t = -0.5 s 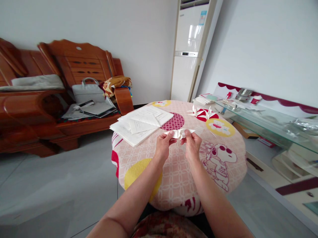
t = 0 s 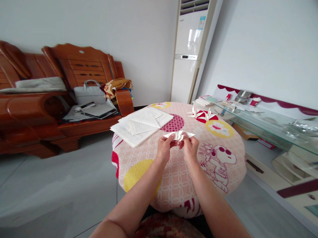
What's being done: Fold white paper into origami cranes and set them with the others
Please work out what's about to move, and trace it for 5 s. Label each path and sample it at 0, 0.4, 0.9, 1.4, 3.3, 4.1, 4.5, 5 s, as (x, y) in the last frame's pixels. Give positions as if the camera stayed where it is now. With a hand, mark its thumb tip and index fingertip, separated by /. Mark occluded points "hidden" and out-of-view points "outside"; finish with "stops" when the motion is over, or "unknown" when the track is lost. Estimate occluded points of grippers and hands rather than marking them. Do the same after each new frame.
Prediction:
white origami crane: (179, 136) (180, 136) (179, 136) (179, 136) (181, 135) (178, 140) (176, 140) (173, 138)
left hand: (176, 134)/(176, 137) (176, 134)/(176, 136) (174, 134)/(174, 137) (175, 135)/(176, 139) (170, 137)/(172, 137) (170, 143)/(174, 136) (171, 145)/(174, 146) (170, 143)/(171, 142)
right hand: (184, 133)/(181, 139) (187, 133)/(184, 139) (185, 133)/(182, 140) (183, 134)/(181, 141) (186, 136)/(183, 140) (183, 137)/(181, 144) (182, 140)/(181, 135) (180, 144)/(175, 140)

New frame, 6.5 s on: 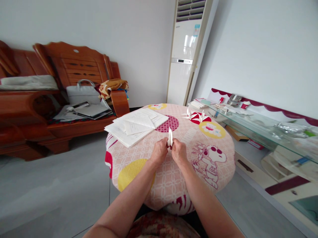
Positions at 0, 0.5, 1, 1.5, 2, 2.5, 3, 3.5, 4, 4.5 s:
left hand: (166, 146)/(169, 147) (166, 145)/(169, 147) (166, 146)/(167, 146) (167, 144)/(169, 144) (167, 144)/(169, 144) (167, 145)/(168, 144) (165, 143)/(170, 139) stops
right hand: (174, 143)/(169, 143) (173, 143)/(171, 143) (173, 143)/(172, 144) (171, 143)/(170, 143) (173, 143)/(169, 142) (172, 143)/(170, 144) (176, 143)/(170, 141) (178, 142)/(172, 137) stops

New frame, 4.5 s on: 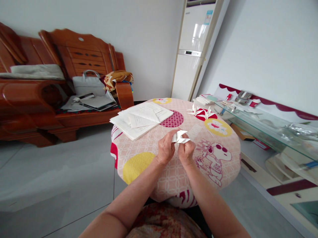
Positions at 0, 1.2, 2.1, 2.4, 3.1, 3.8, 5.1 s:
white origami crane: (180, 138) (186, 131) (173, 139) (174, 137) (173, 138) (174, 137) (175, 136)
left hand: (172, 138)/(177, 132) (171, 132)/(178, 130) (176, 135)/(176, 136) (172, 132)/(171, 128) (173, 132)/(172, 133) (176, 135)/(177, 136) (174, 136)/(177, 130)
right hand: (182, 139)/(176, 130) (186, 133)/(182, 130) (178, 142)/(172, 142) (179, 142)/(174, 145) (180, 140)/(172, 137) (177, 137)/(173, 137) (179, 135)/(175, 132)

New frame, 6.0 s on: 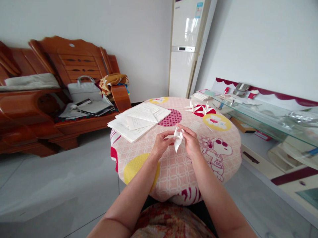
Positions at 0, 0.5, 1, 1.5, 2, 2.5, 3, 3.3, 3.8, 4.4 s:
white origami crane: (178, 138) (178, 138) (172, 133) (173, 134) (172, 133) (171, 132) (171, 132) (172, 135) (179, 135) (181, 136)
left hand: (178, 138)/(177, 133) (178, 139)/(176, 133) (171, 135)/(168, 129) (172, 136)/(168, 126) (170, 135)/(168, 126) (169, 135)/(167, 126) (168, 135)/(169, 126) (169, 138)/(170, 127) (176, 136)/(173, 140) (177, 136)/(175, 139)
right hand: (182, 131)/(179, 125) (181, 131)/(178, 126) (181, 132)/(179, 132) (179, 134)/(176, 135) (177, 136)/(173, 136) (175, 134)/(173, 137) (176, 133)/(172, 136) (177, 131)/(173, 138) (182, 132)/(181, 135) (184, 133)/(184, 135)

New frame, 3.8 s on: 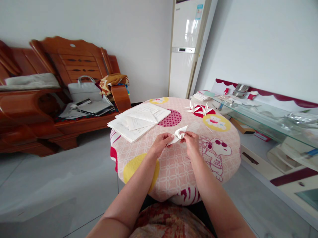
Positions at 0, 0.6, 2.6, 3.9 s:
white origami crane: (179, 135) (180, 136) (214, 114) (214, 114)
left hand: (176, 136)/(173, 140) (176, 136)/(175, 139) (169, 155)/(172, 150) (170, 153)/(174, 149)

